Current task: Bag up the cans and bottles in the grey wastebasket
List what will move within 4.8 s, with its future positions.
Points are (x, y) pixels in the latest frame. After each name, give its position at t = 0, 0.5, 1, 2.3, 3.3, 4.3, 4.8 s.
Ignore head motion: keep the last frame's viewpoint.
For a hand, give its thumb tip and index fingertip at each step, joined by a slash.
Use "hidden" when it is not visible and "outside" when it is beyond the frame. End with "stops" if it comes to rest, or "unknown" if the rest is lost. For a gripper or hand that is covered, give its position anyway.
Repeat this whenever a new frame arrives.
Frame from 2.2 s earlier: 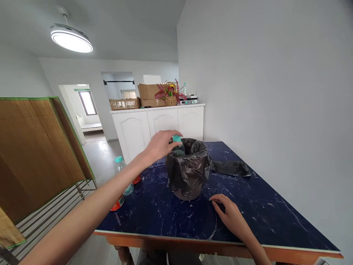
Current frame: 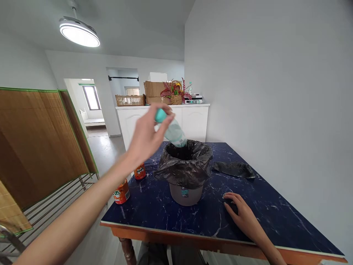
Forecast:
grey wastebasket: (186, 188) (186, 188) (186, 188) (186, 188) (182, 189) (175, 206) (172, 200)
translucent black bin liner: (185, 163) (185, 163) (185, 163) (185, 163) (188, 163) (182, 178) (184, 156)
clear plastic bottle with teal cap: (173, 131) (198, 159) (198, 159) (198, 159) (198, 159) (198, 159) hidden
orange soda can: (140, 172) (140, 172) hidden (182, 156) (182, 156) (182, 156) hidden
orange soda can: (121, 193) (121, 193) (121, 193) (126, 190) (175, 167) stops
left hand: (175, 116)/(171, 113) (182, 136)/(185, 140) unknown
right hand: (226, 203)/(223, 199) (225, 203)/(222, 201) (226, 203)/(223, 202) (226, 203)/(223, 202) (226, 204)/(224, 203) (206, 157)/(205, 164) (216, 133)/(220, 119)

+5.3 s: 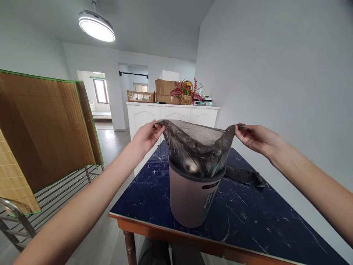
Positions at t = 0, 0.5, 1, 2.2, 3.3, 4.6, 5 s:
translucent black bin liner: (197, 149) (195, 145) (196, 133) (181, 134) (181, 133) (232, 167) (217, 185)
left hand: (157, 123)/(152, 119) (175, 116)/(170, 116) (174, 114)/(168, 112) (168, 111)/(161, 108) (175, 131)/(172, 126) (176, 78)/(161, 97) (173, 153)/(174, 150)
right hand: (237, 122)/(245, 119) (212, 118)/(215, 112) (223, 100)/(229, 95) (201, 108)/(207, 105) (191, 115)/(194, 120) unknown

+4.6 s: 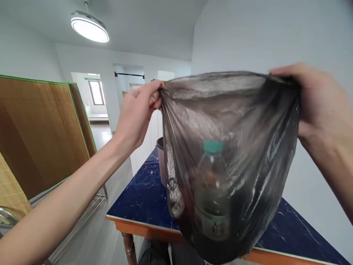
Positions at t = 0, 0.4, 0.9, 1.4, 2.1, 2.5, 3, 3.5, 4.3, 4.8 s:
translucent black bin liner: (226, 166) (212, 183) (207, 192) (200, 190) (197, 197) (196, 197) (202, 200) (211, 218) (203, 222) (202, 223)
left hand: (164, 80)/(150, 99) (165, 153)/(167, 151) (158, 172)/(150, 172) (154, 161)/(148, 159) (161, 188)/(154, 171) (167, 168)/(174, 168) (159, 157)/(153, 170) (160, 159)/(152, 168) (161, 155)/(158, 171) (162, 159)/(159, 176)

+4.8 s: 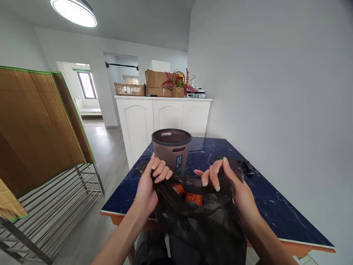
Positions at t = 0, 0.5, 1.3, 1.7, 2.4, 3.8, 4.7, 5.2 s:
translucent black bin liner: (199, 217) (192, 216) (185, 224) (174, 223) (174, 220) (173, 218) (171, 228) (173, 224)
left hand: (157, 154)/(154, 171) (147, 150)/(139, 163) (174, 162)/(172, 182) (172, 165)/(169, 180) (174, 171)/(170, 178) (161, 152)/(160, 168) (179, 176)/(164, 146) (175, 190)/(164, 175)
right hand: (226, 159)/(217, 181) (208, 239)/(201, 187) (208, 174)/(199, 187) (174, 178)/(185, 189) (172, 183)/(187, 185) (181, 160)/(180, 171) unknown

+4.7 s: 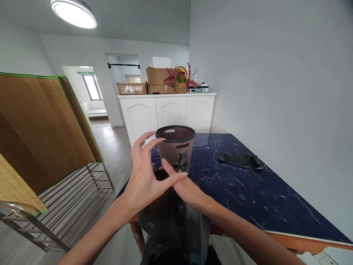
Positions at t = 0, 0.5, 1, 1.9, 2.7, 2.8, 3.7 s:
translucent black bin liner: (175, 223) (178, 218) (182, 216) (183, 219) (175, 219) (175, 217) (178, 225)
left hand: (182, 172)/(166, 142) (179, 186)/(168, 171) (173, 181)/(172, 187) (182, 183)/(181, 186) (163, 158)/(161, 171) (159, 159)/(156, 172) (154, 163)/(165, 175)

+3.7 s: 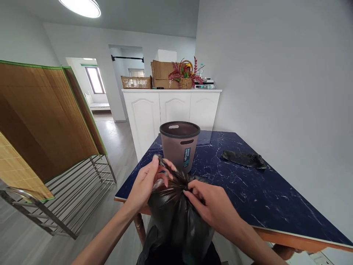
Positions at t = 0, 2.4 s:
translucent black bin liner: (179, 217) (285, 191)
left hand: (159, 156)/(169, 169) (163, 143)/(161, 145)
right hand: (187, 191)/(190, 196) (212, 154)/(216, 153)

